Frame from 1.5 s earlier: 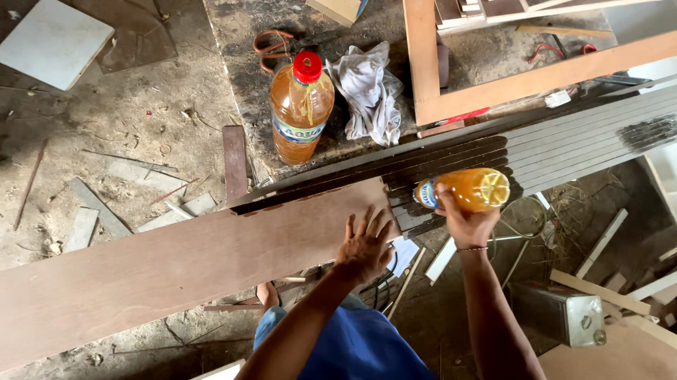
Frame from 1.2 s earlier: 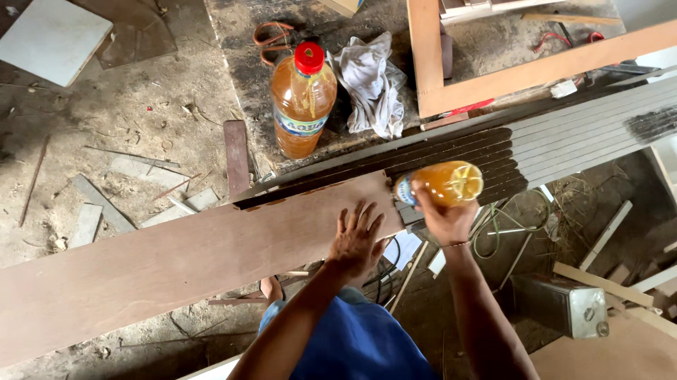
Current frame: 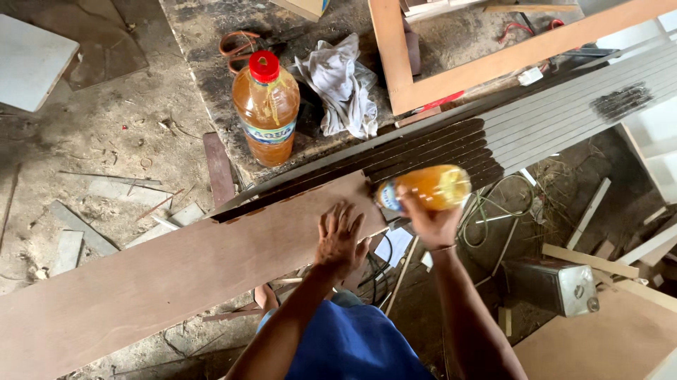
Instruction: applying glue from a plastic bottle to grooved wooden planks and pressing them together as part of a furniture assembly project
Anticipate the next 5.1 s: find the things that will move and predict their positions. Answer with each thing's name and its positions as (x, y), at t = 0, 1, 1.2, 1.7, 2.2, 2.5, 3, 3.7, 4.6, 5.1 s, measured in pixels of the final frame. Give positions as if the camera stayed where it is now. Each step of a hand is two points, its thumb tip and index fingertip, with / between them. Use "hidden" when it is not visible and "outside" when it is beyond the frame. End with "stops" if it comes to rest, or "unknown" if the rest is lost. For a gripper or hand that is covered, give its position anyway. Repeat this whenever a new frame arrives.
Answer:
small plastic bottle of amber glue: (424, 189) (455, 198) (422, 207) (463, 201) (429, 210) (467, 215) (437, 219) (435, 216) (451, 220) (428, 234)
left hand: (366, 238)/(361, 216) (369, 241)/(364, 218) (370, 242)/(367, 220) (382, 249)/(385, 221) (373, 240)/(371, 216) (394, 312)/(402, 322) outside (376, 256)/(384, 233) (362, 248)/(369, 231) (366, 242)/(375, 222)
right hand: (404, 191)/(423, 182) (422, 200)/(451, 198) (401, 213)/(424, 206) (439, 198)/(464, 201) (412, 209)/(424, 214) (445, 207)/(462, 205) (415, 218)/(444, 214) (410, 219)/(432, 219) (423, 213)/(454, 202) (400, 233)/(428, 224)

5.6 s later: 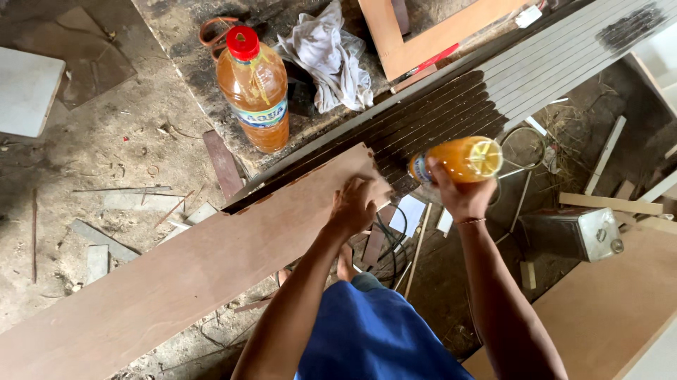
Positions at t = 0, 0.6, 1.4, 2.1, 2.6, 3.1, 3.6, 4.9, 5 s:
small plastic bottle of amber glue: (457, 161) (433, 162) (356, 208) (353, 197) (351, 201) (351, 201) (360, 205) (511, 145) (506, 151)
large Aqua bottle with red cap: (255, 92) (255, 92) (255, 92) (255, 92) (264, 95) (264, 103) (269, 92) stops
left hand: (372, 206)/(375, 187) (362, 206)/(373, 192) (373, 215)/(342, 183) (360, 228)/(329, 189) (295, 132)/(240, 107) (304, 113)/(238, 89) (249, 175)/(215, 182) (420, 204)/(403, 171) (420, 203)/(403, 169)
right hand: (435, 162)/(458, 159) (404, 172)/(430, 158) (357, 184)/(328, 199) (368, 202)/(334, 217) (400, 221)/(383, 222) (440, 217)/(425, 220) (372, 177)/(354, 195) (477, 163)/(503, 134) (473, 167)/(496, 141)

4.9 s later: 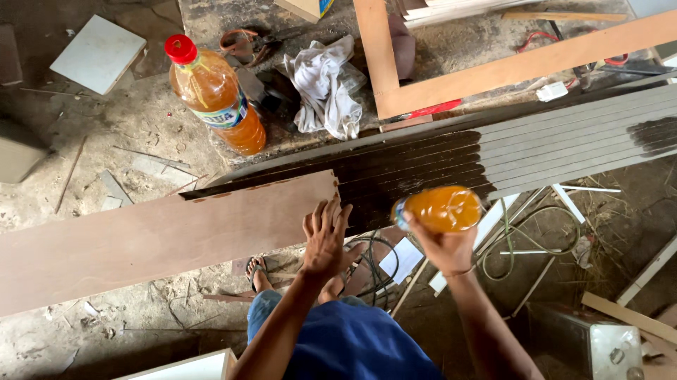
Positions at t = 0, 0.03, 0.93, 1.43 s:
small plastic bottle of amber glue: (438, 210) (433, 214) (454, 211) (317, 214)
left hand: (362, 245)/(350, 207) (362, 244)/(350, 205) (364, 236)/(365, 228) (344, 223)/(320, 193)
right hand: (410, 219)/(439, 197) (406, 222)/(432, 202) (449, 206)/(454, 200) (338, 199)/(312, 203)

